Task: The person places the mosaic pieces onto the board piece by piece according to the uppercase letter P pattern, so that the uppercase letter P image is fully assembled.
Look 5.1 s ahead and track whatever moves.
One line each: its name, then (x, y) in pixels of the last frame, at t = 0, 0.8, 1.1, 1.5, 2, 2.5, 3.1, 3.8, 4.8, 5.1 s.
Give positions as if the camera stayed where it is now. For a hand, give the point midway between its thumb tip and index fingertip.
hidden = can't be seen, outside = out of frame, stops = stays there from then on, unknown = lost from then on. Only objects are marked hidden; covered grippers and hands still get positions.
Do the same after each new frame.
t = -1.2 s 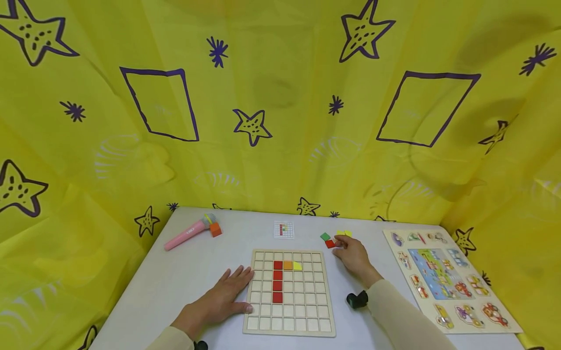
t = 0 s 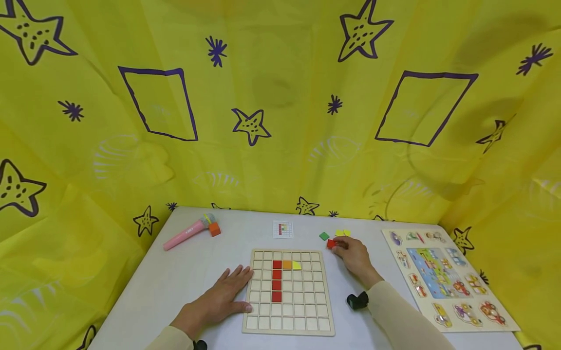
red square tile: (331, 244) (334, 243) (331, 243) (329, 244) (324, 248) (320, 251) (316, 254) (310, 260) (286, 289) (279, 297)
right hand: (338, 246) (341, 244) (339, 245) (335, 246) (331, 249) (327, 252) (323, 255) (316, 261) (291, 292) (285, 301)

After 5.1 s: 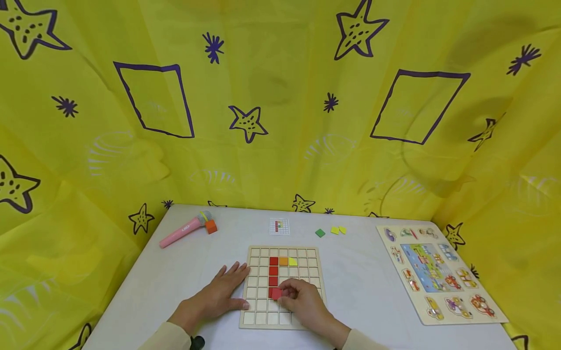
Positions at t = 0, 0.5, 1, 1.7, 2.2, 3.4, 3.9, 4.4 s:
red square tile: (276, 293) (274, 302) stops
right hand: (282, 297) (278, 305) (277, 307) (277, 308) (278, 308) (278, 305) (282, 299) (293, 282)

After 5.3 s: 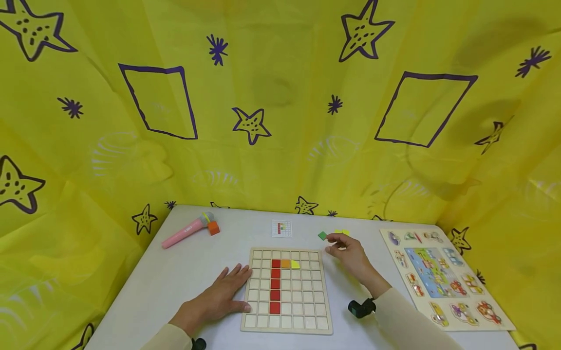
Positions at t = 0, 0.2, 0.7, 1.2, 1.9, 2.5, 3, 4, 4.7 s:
green square tile: (323, 235) (323, 235) (323, 235) (323, 234) (325, 242) (325, 241) (330, 239) (318, 253) (299, 272)
right hand: (331, 244) (335, 239) (336, 235) (328, 236) (328, 245) (332, 243) (336, 240) (324, 255) (304, 273)

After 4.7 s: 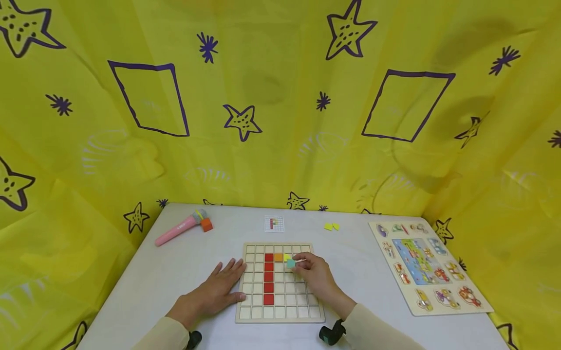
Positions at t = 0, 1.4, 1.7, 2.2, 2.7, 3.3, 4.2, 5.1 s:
green square tile: (291, 263) (280, 275) stops
right hand: (296, 265) (286, 278) (285, 279) (286, 280) (285, 279) (286, 278) (287, 275) (296, 263)

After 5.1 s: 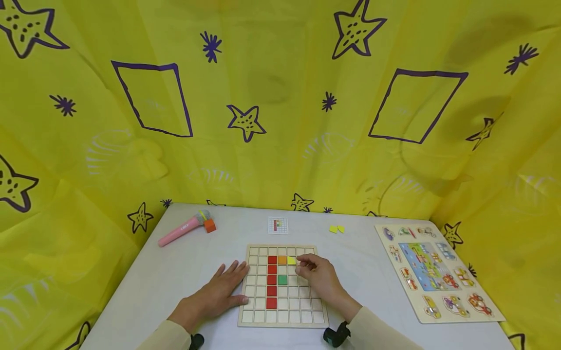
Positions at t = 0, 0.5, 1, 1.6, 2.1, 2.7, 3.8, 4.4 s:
yellow square tile: (341, 228) (341, 228) (341, 228) (341, 228) (341, 228) (340, 230) (341, 244) (340, 245)
right hand: (300, 266) (311, 254) (326, 241) (337, 235) (342, 232) (345, 234) (345, 246) (345, 247)

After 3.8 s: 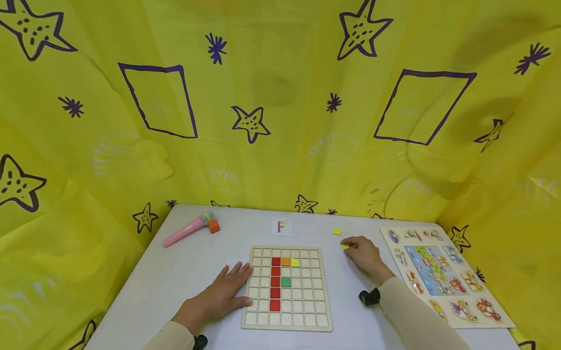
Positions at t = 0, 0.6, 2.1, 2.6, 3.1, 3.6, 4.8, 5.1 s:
yellow square tile: (345, 246) (345, 248) (342, 250) (336, 252) (322, 259) (308, 268) (298, 279) (297, 281)
right hand: (349, 248) (350, 249) (347, 252) (341, 255) (327, 261) (314, 272) (302, 282) (301, 284)

